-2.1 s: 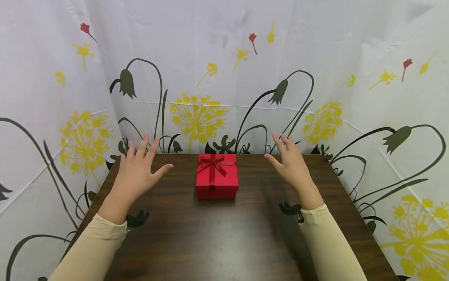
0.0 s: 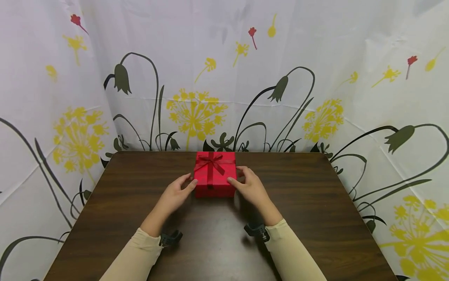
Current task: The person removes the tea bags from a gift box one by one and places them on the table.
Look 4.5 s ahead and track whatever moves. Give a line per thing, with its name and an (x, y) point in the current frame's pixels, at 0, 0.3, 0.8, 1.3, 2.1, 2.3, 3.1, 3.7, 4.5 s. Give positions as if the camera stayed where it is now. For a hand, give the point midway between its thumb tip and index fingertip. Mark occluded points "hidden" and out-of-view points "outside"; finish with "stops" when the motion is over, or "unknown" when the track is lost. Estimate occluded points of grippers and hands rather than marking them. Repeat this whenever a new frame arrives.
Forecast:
red gift box lid with ribbon bow: (215, 169) (215, 169) (216, 169) (217, 169) (216, 166) (216, 166) (216, 159) (191, 158) (169, 166)
left hand: (186, 176) (190, 178) (192, 180) (191, 179) (190, 176) (190, 176) (188, 170) (162, 172) (143, 181)
right hand: (223, 172) (223, 173) (225, 172) (225, 173) (225, 169) (226, 169) (225, 163) (203, 162) (184, 171)

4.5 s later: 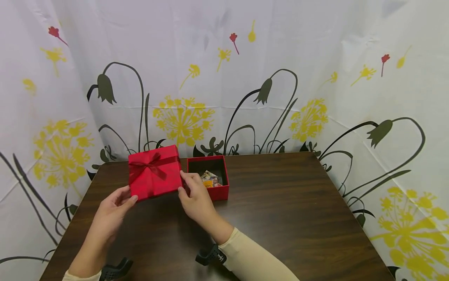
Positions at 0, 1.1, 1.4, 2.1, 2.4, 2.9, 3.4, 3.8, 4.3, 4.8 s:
red gift box lid with ribbon bow: (154, 173) (153, 181) (155, 185) (153, 183) stops
left hand: (130, 190) (126, 195) (129, 195) (130, 196) (130, 197) (132, 197) (136, 184) (150, 175) (171, 172) (182, 169)
right hand: (172, 177) (158, 196) (158, 197) (158, 199) (158, 199) (156, 200) (151, 192) (169, 169) (193, 160) (198, 163)

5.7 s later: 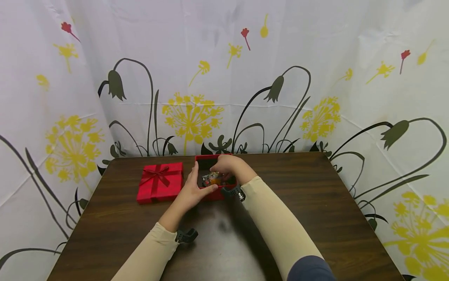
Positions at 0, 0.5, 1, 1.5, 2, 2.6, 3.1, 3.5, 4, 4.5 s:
tea bag with yellow label: (213, 180) (211, 180) (208, 180) (208, 180) (207, 180) (209, 177) (214, 170) (218, 167) (233, 158) (247, 161)
right hand: (205, 169) (206, 177) (206, 174) (210, 176) (206, 176) (205, 171) (207, 163) (212, 161) (229, 154) (244, 156)

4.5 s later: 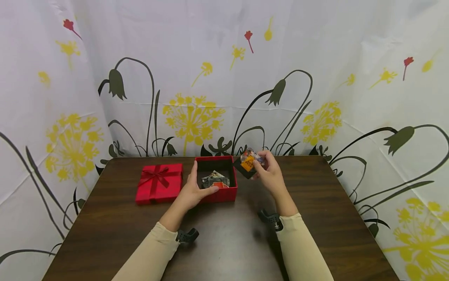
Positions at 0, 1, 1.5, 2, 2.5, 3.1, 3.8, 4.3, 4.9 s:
tea bag with yellow label: (248, 163) (258, 175) (255, 178) (253, 174) stops
right hand: (245, 158) (252, 170) (247, 177) (244, 177) (246, 176) (250, 173) (250, 167) (236, 163) (212, 164)

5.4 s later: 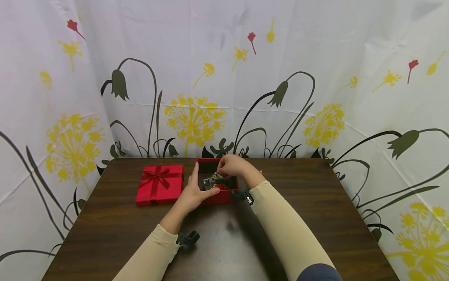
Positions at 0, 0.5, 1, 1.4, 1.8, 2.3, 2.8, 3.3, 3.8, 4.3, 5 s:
tea bag with red-orange label: (220, 185) (220, 185) (220, 185) (219, 185) (218, 185) (212, 184) (210, 180) (212, 174) (212, 172) (215, 169) (246, 170)
right hand: (210, 172) (210, 174) (209, 178) (209, 181) (209, 183) (208, 179) (208, 173) (210, 167) (210, 169) (214, 165) (242, 166)

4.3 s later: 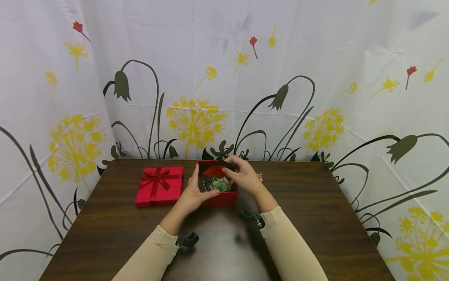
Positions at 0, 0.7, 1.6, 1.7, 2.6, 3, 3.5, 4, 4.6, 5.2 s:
tea bag with red-orange label: (216, 170) (247, 172) (277, 175) (277, 176) (279, 183) (277, 182) (276, 182) (274, 182) (274, 182) (270, 182)
right hand: (214, 167) (242, 168) (271, 169) (272, 171) (271, 181) (267, 182) (264, 181) (263, 181) (265, 179) (259, 170)

